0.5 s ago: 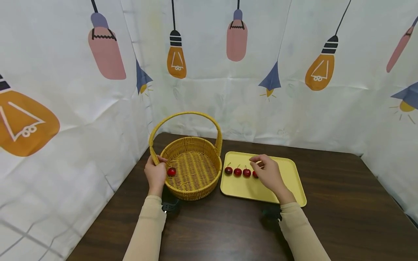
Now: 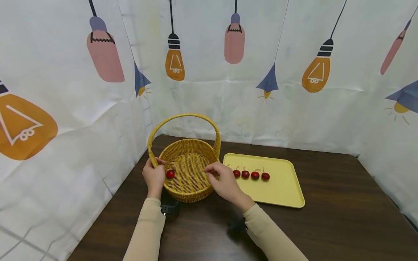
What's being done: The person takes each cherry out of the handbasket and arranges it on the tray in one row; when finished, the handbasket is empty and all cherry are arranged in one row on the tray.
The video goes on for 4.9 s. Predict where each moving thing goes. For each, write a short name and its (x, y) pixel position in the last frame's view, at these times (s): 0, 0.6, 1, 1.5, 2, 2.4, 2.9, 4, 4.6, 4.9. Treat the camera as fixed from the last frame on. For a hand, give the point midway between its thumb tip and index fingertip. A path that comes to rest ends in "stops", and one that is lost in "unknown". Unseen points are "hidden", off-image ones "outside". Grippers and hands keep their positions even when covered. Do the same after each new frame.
red cherry: (170, 174) (170, 174) (170, 174) (170, 178) (173, 184) (185, 173) (208, 167) (272, 168) (278, 173) (281, 176)
right hand: (198, 175) (169, 175) (166, 172) (165, 179) (164, 186) (174, 178) (197, 171) (264, 169) (274, 174) (277, 174)

